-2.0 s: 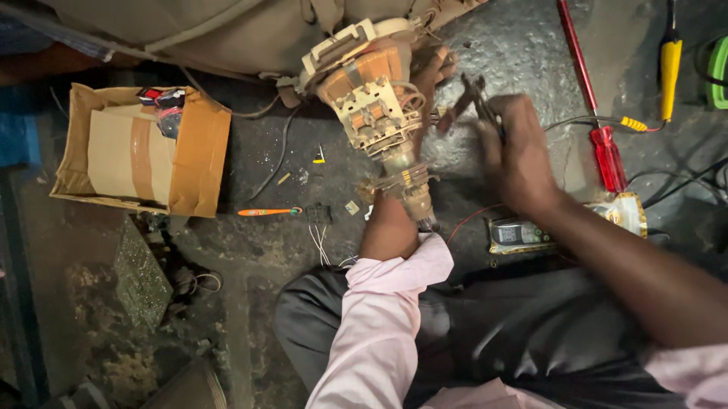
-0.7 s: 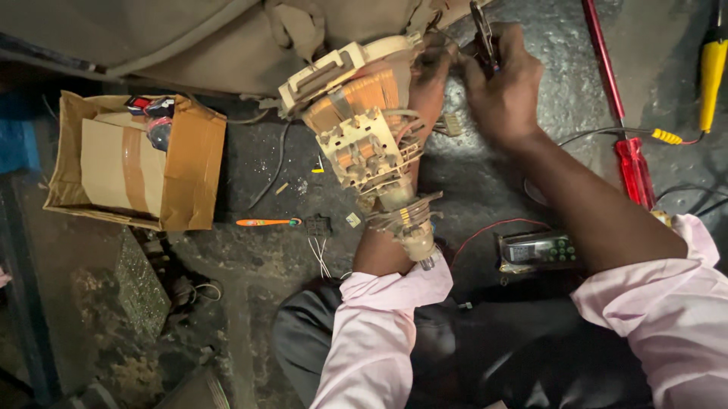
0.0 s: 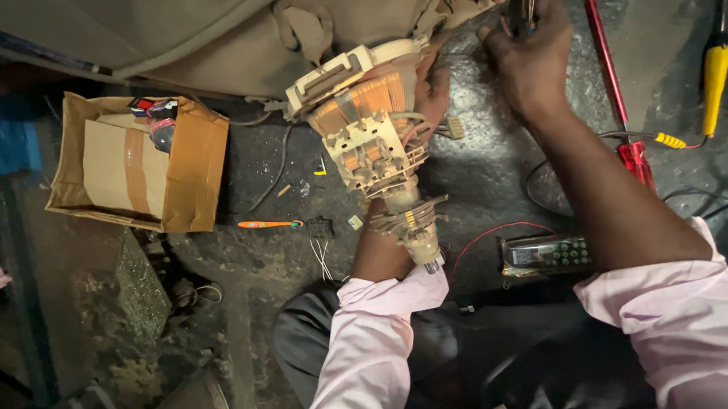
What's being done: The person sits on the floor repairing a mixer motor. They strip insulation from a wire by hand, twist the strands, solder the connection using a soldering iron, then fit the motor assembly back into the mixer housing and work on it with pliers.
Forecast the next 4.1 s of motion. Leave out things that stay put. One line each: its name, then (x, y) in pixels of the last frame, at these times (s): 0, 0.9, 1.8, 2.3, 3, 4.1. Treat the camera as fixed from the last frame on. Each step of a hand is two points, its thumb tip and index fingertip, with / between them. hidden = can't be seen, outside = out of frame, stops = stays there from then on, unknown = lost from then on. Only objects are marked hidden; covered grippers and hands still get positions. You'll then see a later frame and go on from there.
wire stripper pliers: (523, 16) (485, 56) (480, 55) (478, 53) hidden hidden
left hand: (445, 57)/(438, 25) (453, 37)/(452, 22) (460, 33)/(464, 25) (463, 31)/(465, 24) (509, 9)/(505, 4) (455, 39)/(452, 33)
right hand: (484, 31)/(502, 13) (488, 82)/(497, 37) (484, 76)/(489, 53) (487, 73)/(491, 56) (543, 24)/(541, 33) (507, 43)/(512, 39)

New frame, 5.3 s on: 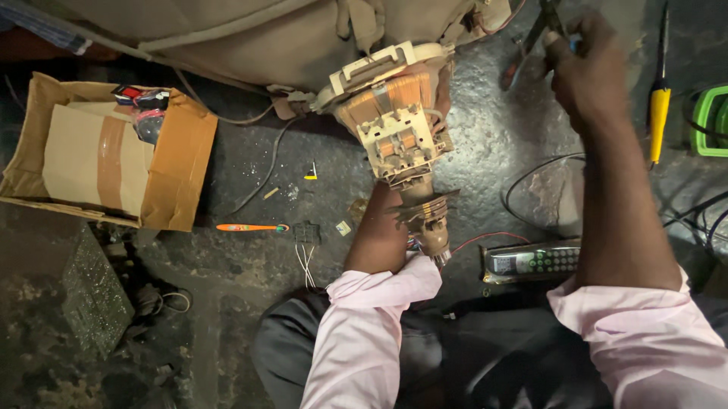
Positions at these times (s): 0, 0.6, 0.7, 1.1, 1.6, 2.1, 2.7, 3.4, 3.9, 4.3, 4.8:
wire stripper pliers: (546, 28) (484, 63) (476, 75) (469, 81) (476, 68) (465, 73) (463, 71) (463, 75) (498, 63) (530, 62) (541, 59)
left hand: (434, 101)/(426, 97) (454, 66)/(444, 65) (447, 56)/(436, 56) (438, 46)/(438, 61) (432, 40)/(412, 27) (442, 47)/(408, 34) (432, 31)/(364, 52) (481, 65)/(446, 21) (449, 70)/(418, 47) (467, 74)/(424, 40) (465, 55)/(449, 6)
right hand: (550, 41)/(556, 37) (495, 88)/(504, 78) (480, 99)/(492, 90) (451, 101)/(444, 89) (480, 97)/(489, 49) (467, 95)/(475, 53) (472, 90)/(475, 73) (468, 89)/(474, 84) (487, 79)/(476, 94) (515, 60)/(509, 73) (522, 63)/(527, 67)

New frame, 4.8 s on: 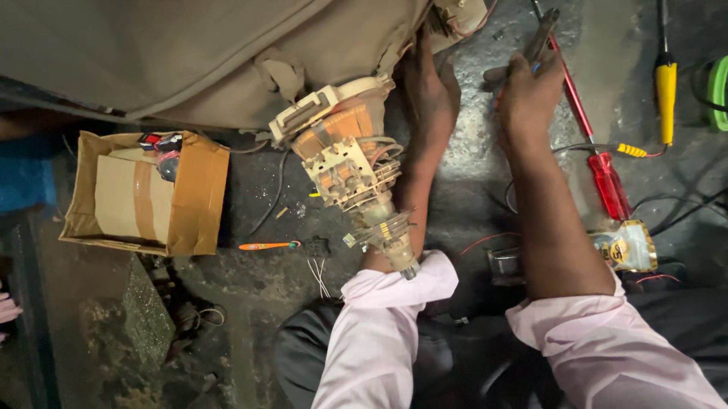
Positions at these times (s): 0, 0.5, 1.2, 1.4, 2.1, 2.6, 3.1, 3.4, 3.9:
wire stripper pliers: (535, 48) (560, 21) (541, 5) (530, 12) outside (519, 30) (512, 24) stops
thin reddish-brown wire: (488, 14) outside (494, 4) (494, 4) outside outside stops
left hand: (450, 58)/(424, 16) (453, 16)/outside (478, 26)/(476, 10) (479, 29)/(478, 18) (492, 27)/outside (493, 5)/outside (489, 17)/(489, 1) (488, 20)/(489, 3) (495, 17)/outside
right hand: (515, 55)/(522, 58) (522, 57)/(539, 54) (500, 46)/(525, 31) (497, 48)/(520, 37) (521, 7)/outside (526, 51)/(538, 6) (522, 50)/(530, 9) (525, 43)/(529, 24) (527, 47)/(534, 32)

